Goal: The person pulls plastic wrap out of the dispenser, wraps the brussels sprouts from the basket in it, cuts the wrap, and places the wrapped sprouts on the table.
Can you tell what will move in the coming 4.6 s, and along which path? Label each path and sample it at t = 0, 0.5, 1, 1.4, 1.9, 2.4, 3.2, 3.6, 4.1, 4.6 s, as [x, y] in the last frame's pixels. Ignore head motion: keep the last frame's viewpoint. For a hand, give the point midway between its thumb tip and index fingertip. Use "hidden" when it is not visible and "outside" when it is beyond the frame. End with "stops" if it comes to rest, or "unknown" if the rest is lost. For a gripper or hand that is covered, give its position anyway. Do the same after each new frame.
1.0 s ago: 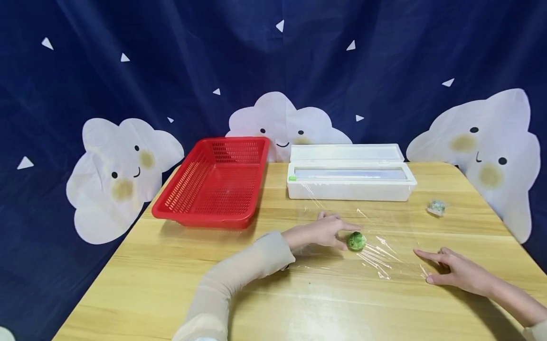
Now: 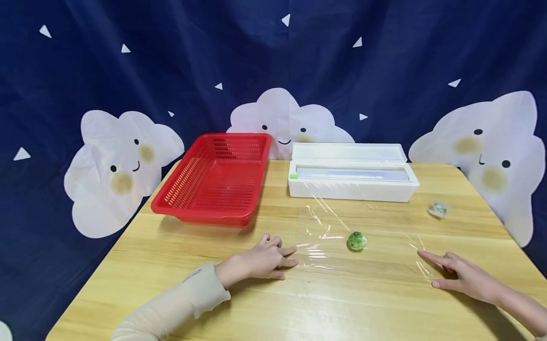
clear plastic wrap sheet: [359, 238] [358, 238] [357, 236] [356, 236] [356, 230] [355, 228] stops
left hand: [291, 274] [290, 274] [290, 273] [292, 267] [299, 251] [298, 230] [298, 223] [298, 227] [292, 226] [318, 226]
right hand: [425, 267] [433, 265] [420, 271] [419, 277] [422, 259] [417, 244] [410, 236] [410, 237] [420, 234] [400, 225]

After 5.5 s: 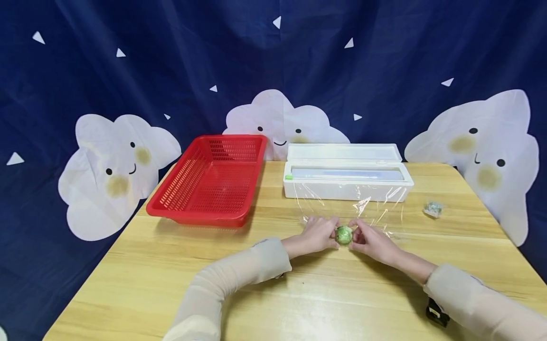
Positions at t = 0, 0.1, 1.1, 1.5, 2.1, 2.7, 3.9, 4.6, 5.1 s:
green brussels sprout: [344, 235] [344, 235] [343, 222] [343, 220] [341, 218] [343, 210] stops
clear plastic wrap sheet: [349, 221] [349, 221] [346, 213] [346, 210] [343, 208] [345, 204] stops
left hand: [339, 238] [339, 239] [340, 220] [341, 220] [337, 218] [340, 205] [328, 206] [325, 204] [320, 207]
right hand: [349, 240] [349, 240] [345, 225] [345, 221] [346, 222] [347, 211] [364, 213] [381, 205] [361, 205]

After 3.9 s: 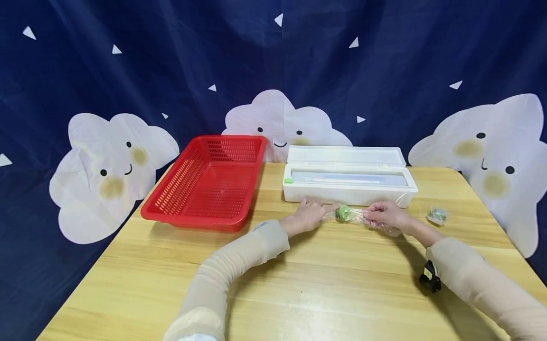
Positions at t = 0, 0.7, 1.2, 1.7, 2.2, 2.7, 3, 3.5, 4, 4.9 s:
clear plastic wrap sheet: [351, 214] [353, 215] [349, 213] [343, 212] [336, 212] [336, 213] [337, 212] [349, 214] stops
left hand: [329, 211] [325, 209] [320, 213] [314, 210] [299, 170] [294, 175] stops
right hand: [365, 219] [384, 211] [363, 211] [352, 218] [349, 218] [348, 220] [349, 221] [310, 184] [287, 181] [293, 182]

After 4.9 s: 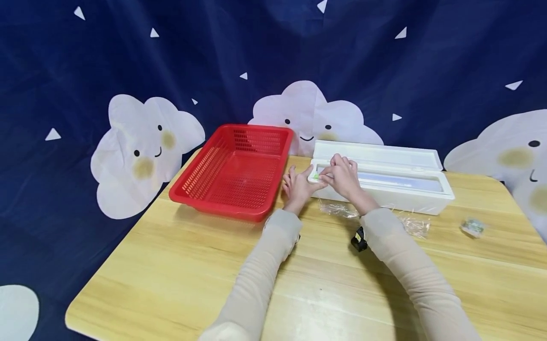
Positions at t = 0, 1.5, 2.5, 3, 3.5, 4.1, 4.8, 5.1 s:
green slide cutter tab: [317, 176] [378, 183] [414, 187] [417, 188] [450, 191] stops
left hand: [319, 173] [320, 173] [319, 172] [320, 173] [320, 173] [319, 172] [319, 168] [341, 182]
right hand: [319, 178] [382, 185] [418, 190] [424, 190] [512, 217] [500, 204] [458, 199] [432, 202]

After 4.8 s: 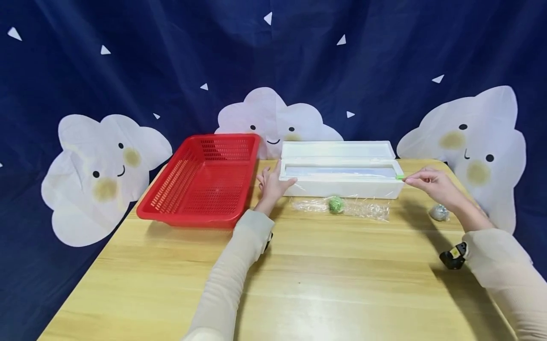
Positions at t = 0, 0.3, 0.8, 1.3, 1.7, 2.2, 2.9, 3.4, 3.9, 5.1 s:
green brussels sprout: [336, 205] [336, 205] [336, 205] [337, 204] [337, 204] [337, 202] [337, 201] [336, 202] [336, 214] [336, 228]
clear plastic wrap sheet: [343, 207] [343, 207] [343, 207] [340, 205] [338, 205] [337, 203] [337, 202] [336, 202] [336, 214] [336, 228]
left hand: [287, 168] [308, 179] [330, 209] [334, 205] [333, 205] [333, 204] [333, 205] [333, 206] [334, 216] [329, 232]
right hand: [407, 182] [387, 188] [349, 204] [340, 207] [338, 207] [338, 205] [339, 206] [338, 206] [337, 216] [335, 233]

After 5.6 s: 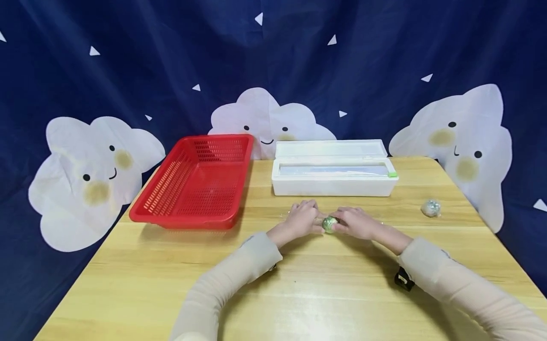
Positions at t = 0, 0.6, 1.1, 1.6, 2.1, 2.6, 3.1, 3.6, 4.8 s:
left hand: [326, 226] [324, 220] [315, 219] [311, 205] [324, 227] [323, 227] [320, 227] [319, 231] [317, 224]
right hand: [329, 224] [330, 225] [332, 223] [335, 232] [339, 222] [338, 233] [329, 234] [327, 222] [326, 218]

